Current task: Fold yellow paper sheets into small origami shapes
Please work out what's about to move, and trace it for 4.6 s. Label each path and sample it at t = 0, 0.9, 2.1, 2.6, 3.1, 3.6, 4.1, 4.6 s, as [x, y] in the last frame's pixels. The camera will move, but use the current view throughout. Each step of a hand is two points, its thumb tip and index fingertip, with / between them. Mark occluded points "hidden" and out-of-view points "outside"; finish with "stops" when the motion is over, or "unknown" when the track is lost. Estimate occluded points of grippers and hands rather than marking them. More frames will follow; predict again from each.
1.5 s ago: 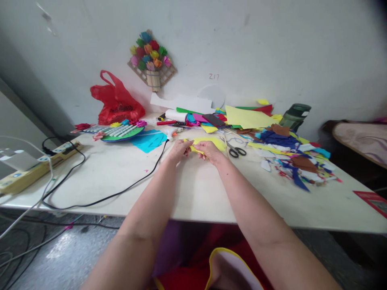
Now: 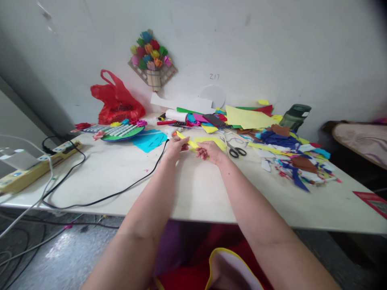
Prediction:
narrow folded yellow paper: [189, 142] [193, 145] [190, 148] [194, 140] [192, 139] [191, 140] [199, 153] [198, 153]
left hand: [191, 137]/[186, 142] [197, 142]/[189, 147] [186, 136]/[184, 140] [195, 139]/[191, 144] [193, 138]/[188, 143] [191, 136]/[187, 143] [202, 149]/[196, 152] [203, 150]/[195, 153]
right hand: [196, 143]/[197, 149] [192, 148]/[195, 151] [189, 151]/[192, 155] [192, 144]/[195, 147] [189, 146]/[194, 150] [188, 148]/[193, 153] [197, 142]/[202, 147] [198, 140]/[200, 145]

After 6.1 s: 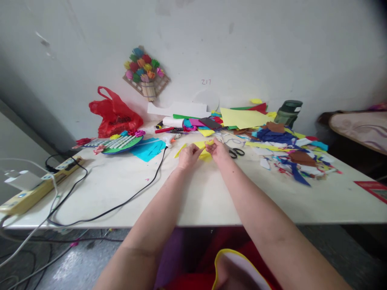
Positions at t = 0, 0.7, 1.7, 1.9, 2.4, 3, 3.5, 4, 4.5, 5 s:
narrow folded yellow paper: [200, 151] [178, 136] [181, 148] stops
creased yellow paper square: [204, 151] [204, 151] [204, 151] [204, 151] [201, 150] [202, 146] [201, 138] [190, 149] [192, 154] [197, 155]
left hand: [202, 150]/[198, 153] [173, 142]/[174, 146] [174, 147]/[173, 146] [183, 146]/[183, 144] [195, 149]/[196, 149] [192, 141]/[196, 147] [184, 137]/[200, 145] [172, 136]/[187, 140] [190, 148]/[193, 144] [191, 148]/[193, 143]
right hand: [214, 138]/[211, 140] [215, 138]/[209, 141] [214, 136]/[212, 140] [212, 144]/[209, 141] [206, 151]/[202, 152] [210, 140]/[210, 141] [206, 140]/[206, 140] [201, 154]/[200, 156] [205, 150]/[199, 152] [204, 144]/[204, 147]

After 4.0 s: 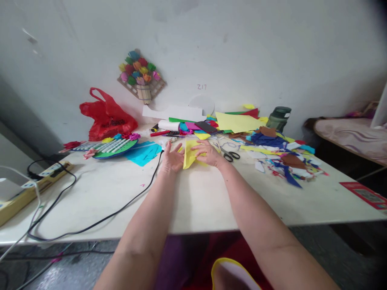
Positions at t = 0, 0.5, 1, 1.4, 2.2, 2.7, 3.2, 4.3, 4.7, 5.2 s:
creased yellow paper square: [190, 154] [191, 159] [195, 160] [197, 161] [198, 165] stops
left hand: [169, 140]/[184, 144] [187, 152]/[190, 148] [188, 152]/[190, 146] [188, 154]/[190, 148] [182, 146]/[188, 150] [192, 161]/[194, 161] [191, 160]/[194, 158] [189, 158]/[193, 153] [188, 156]/[192, 154] [192, 160]/[194, 155]
right hand: [198, 157]/[197, 160] [202, 154]/[196, 156] [200, 148]/[201, 150] [202, 150]/[204, 151] [201, 155]/[199, 153] [198, 155]/[199, 157] [199, 159]/[199, 155] [202, 155]/[198, 152] [202, 153]/[198, 152] [197, 154]/[200, 158]

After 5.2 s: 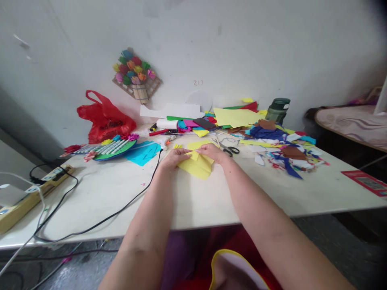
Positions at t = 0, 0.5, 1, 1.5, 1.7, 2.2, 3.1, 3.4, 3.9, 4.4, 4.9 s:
left hand: [191, 157]/[193, 152] [193, 158]/[192, 158] [195, 157]/[192, 159] [194, 157]/[184, 160] [190, 148]/[186, 158] [191, 152]/[186, 156] [189, 149]/[186, 154] stops
right hand: [195, 151]/[199, 154] [196, 153]/[203, 155] [196, 154]/[200, 157] [196, 152]/[204, 154] [195, 152]/[202, 155] [197, 145]/[199, 152] [196, 149]/[198, 149] [195, 151]/[198, 151] [195, 150]/[196, 150] [195, 151]/[195, 150] [195, 150]/[193, 148]

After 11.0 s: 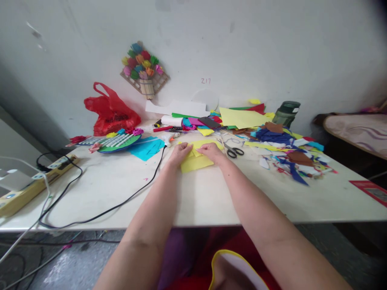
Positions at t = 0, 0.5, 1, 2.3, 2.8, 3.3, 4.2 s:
creased yellow paper square: [197, 160] [196, 160] [197, 162] [197, 159] [199, 155] [201, 146] [198, 153]
right hand: [196, 150]/[204, 154] [196, 150]/[204, 154] [196, 152]/[203, 155] [199, 147]/[204, 152] [205, 139]/[202, 144] [197, 146]/[198, 143] [194, 152]/[195, 150]

